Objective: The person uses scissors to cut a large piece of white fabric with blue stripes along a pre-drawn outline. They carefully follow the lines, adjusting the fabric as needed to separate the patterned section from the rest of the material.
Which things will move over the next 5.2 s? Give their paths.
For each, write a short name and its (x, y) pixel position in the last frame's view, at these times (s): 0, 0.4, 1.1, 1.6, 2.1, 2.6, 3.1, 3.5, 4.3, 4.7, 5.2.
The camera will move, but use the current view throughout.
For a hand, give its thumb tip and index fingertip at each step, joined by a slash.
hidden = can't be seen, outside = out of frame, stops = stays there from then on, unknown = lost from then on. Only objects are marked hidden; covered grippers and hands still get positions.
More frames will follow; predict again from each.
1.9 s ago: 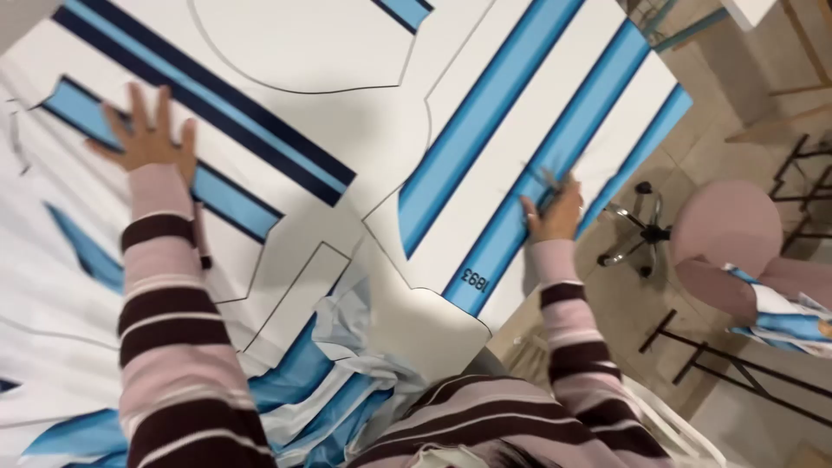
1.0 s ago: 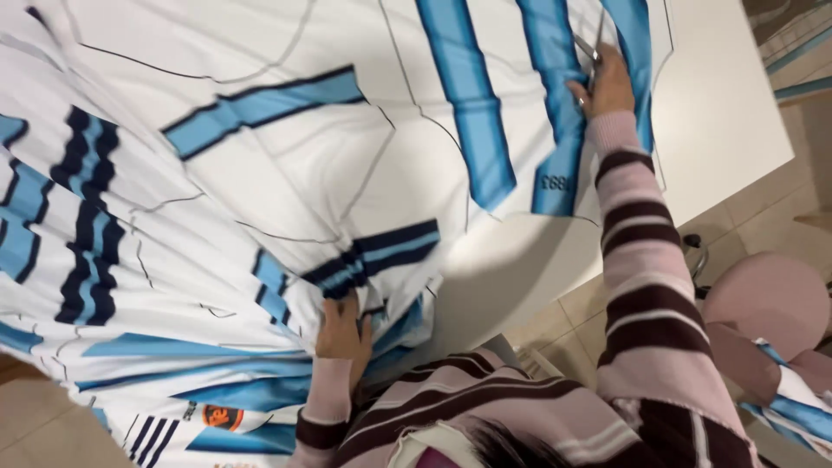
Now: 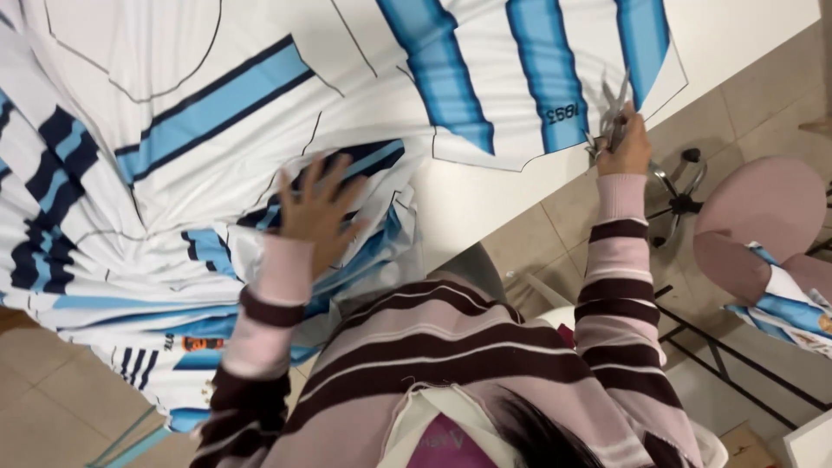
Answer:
metal scissors: (612, 120) (609, 114) (495, 258) (455, 255) (455, 248) (458, 251) (460, 251) (459, 245) (458, 236) (454, 227) (456, 218)
white fabric with blue stripes: (299, 162) (300, 179) (298, 204) (295, 222) (300, 225) (302, 225) (303, 225) (306, 223) (307, 222) stops
left hand: (367, 222)/(363, 177) (396, 259)/(386, 241) (414, 243)/(424, 229) (420, 244)/(425, 232) stops
right hand: (607, 137)/(625, 108) (609, 140)/(621, 109) (492, 271)/(491, 262) (449, 278)/(452, 277) (446, 271)/(452, 272) (444, 273)/(461, 275) (445, 275)/(462, 278) (446, 267)/(459, 275) (444, 259)/(456, 265) (442, 248)/(455, 259) (440, 238)/(454, 249)

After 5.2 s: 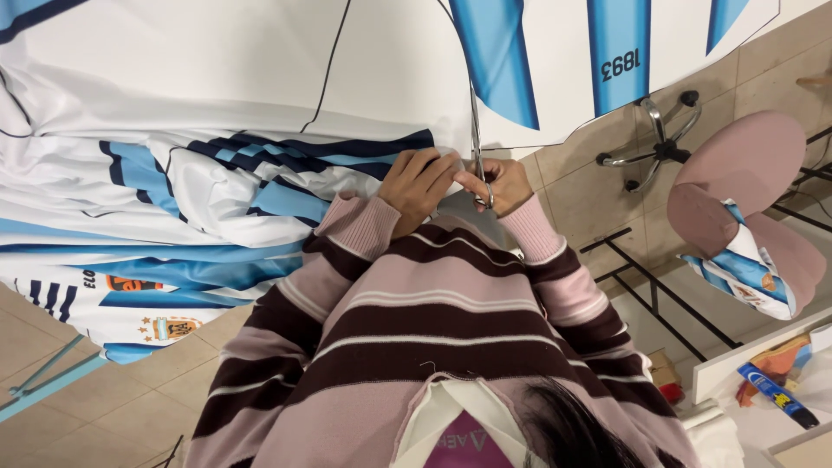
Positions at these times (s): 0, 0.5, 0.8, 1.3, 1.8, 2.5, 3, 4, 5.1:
metal scissors: (478, 153) (484, 142) (484, 127) (485, 125) (486, 102) (490, 95) (495, 76) (496, 61) (488, 66)
left hand: (443, 183)/(451, 163) (444, 180)/(455, 162) (443, 179)/(456, 161) (443, 177)/(456, 158) (444, 178)/(457, 158) (443, 179)/(455, 163) (445, 181)/(460, 165) (449, 189)/(452, 177) (439, 204)/(439, 195)
right hand: (457, 175)/(468, 190) (464, 165)/(473, 181) (462, 148)/(473, 165) (464, 148)/(478, 164) (466, 128)/(478, 146) (476, 129)/(487, 140) (477, 107)/(490, 122) (481, 103)/(499, 111) (483, 112)/(498, 114)

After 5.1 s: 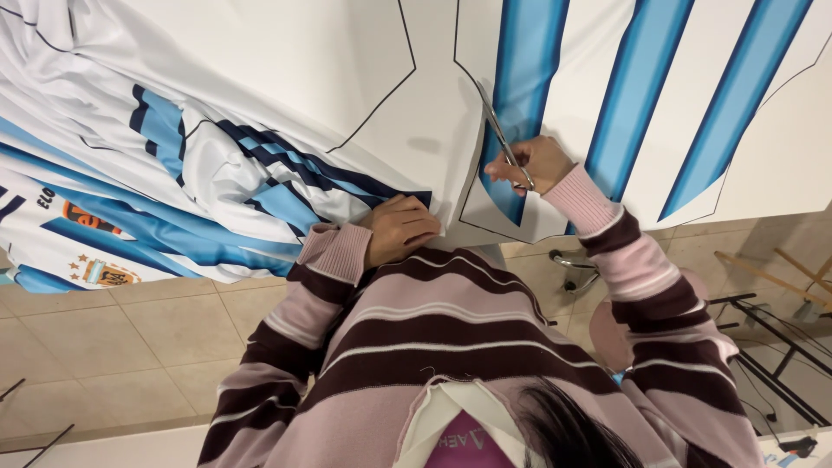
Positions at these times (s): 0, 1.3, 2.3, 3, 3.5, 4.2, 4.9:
metal scissors: (501, 137) (496, 110) (483, 95) (476, 90) (603, 88) (655, 165) (452, 168)
white fabric with blue stripes: (328, 137) (321, 136) (318, 132) (313, 113) (285, 10) (306, 34) (318, 62)
left hand: (433, 239)/(437, 230) (423, 242)/(427, 232) (420, 242)/(424, 232) (420, 231)/(423, 218) (291, 125)/(256, 68) (267, 88)/(231, 43) (417, 142)/(414, 132)
right hand: (488, 171)/(497, 177) (489, 152)/(500, 154) (480, 138)/(495, 138) (471, 133)/(502, 128) (571, 104)/(624, 73) (619, 162)/(666, 166) (439, 189)/(439, 195)

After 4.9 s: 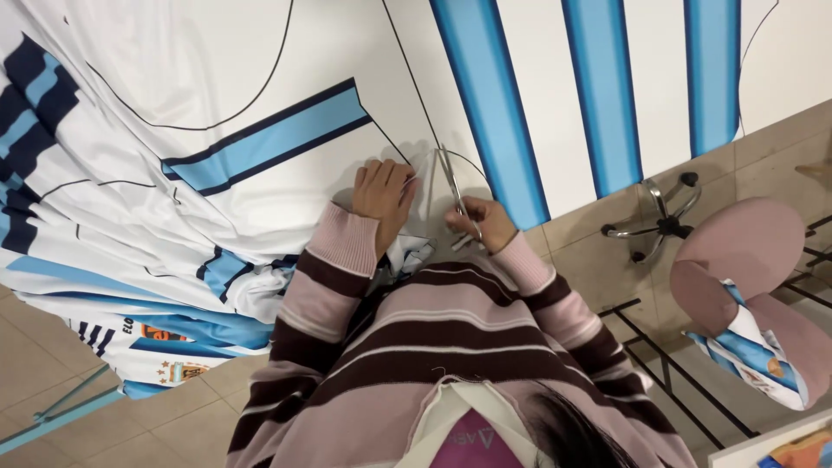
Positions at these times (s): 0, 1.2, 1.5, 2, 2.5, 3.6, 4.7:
metal scissors: (456, 195) (458, 178) (455, 161) (454, 161) (456, 164) (451, 142) (440, 115)
white fabric with blue stripes: (306, 143) (313, 157) stops
right hand: (449, 218)/(452, 223) (444, 207)/(455, 215) (437, 186)/(454, 200) (435, 186)/(453, 201) (438, 191)/(458, 204) (432, 169)/(453, 184) (421, 137)/(441, 159)

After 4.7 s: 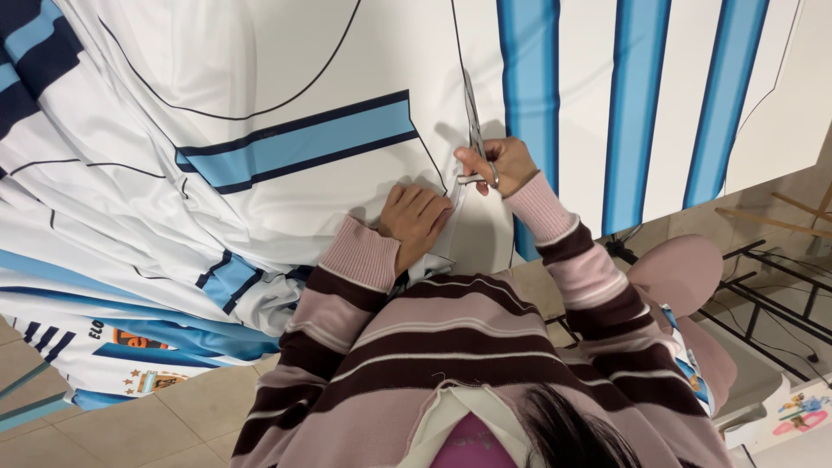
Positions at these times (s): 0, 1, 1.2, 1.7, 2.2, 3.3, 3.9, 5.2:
metal scissors: (476, 133) (475, 116) (478, 101) (475, 87) (475, 72) (478, 37) (480, 29) outside
right hand: (456, 153)/(470, 176) (453, 137)/(471, 158) (456, 118)/(470, 150) (452, 107)/(466, 135) (453, 90)/(465, 124) (455, 52)/(469, 96) (451, 52)/(470, 79) (448, 10)/(465, 44)

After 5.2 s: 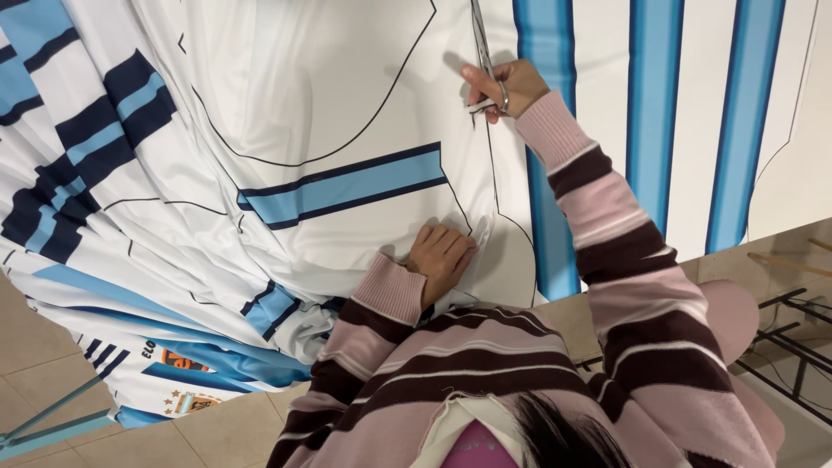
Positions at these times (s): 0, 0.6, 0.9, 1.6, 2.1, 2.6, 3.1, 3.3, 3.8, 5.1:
metal scissors: (485, 55) (483, 39) (481, 36) (483, 2) outside outside outside outside outside outside
right hand: (461, 75)/(477, 101) (454, 53)/(476, 84) (456, 55)/(477, 81) (456, 15)/(473, 50) (459, 3)/(473, 44) outside/(467, 22) outside/(464, 16) outside/(462, 3) outside outside

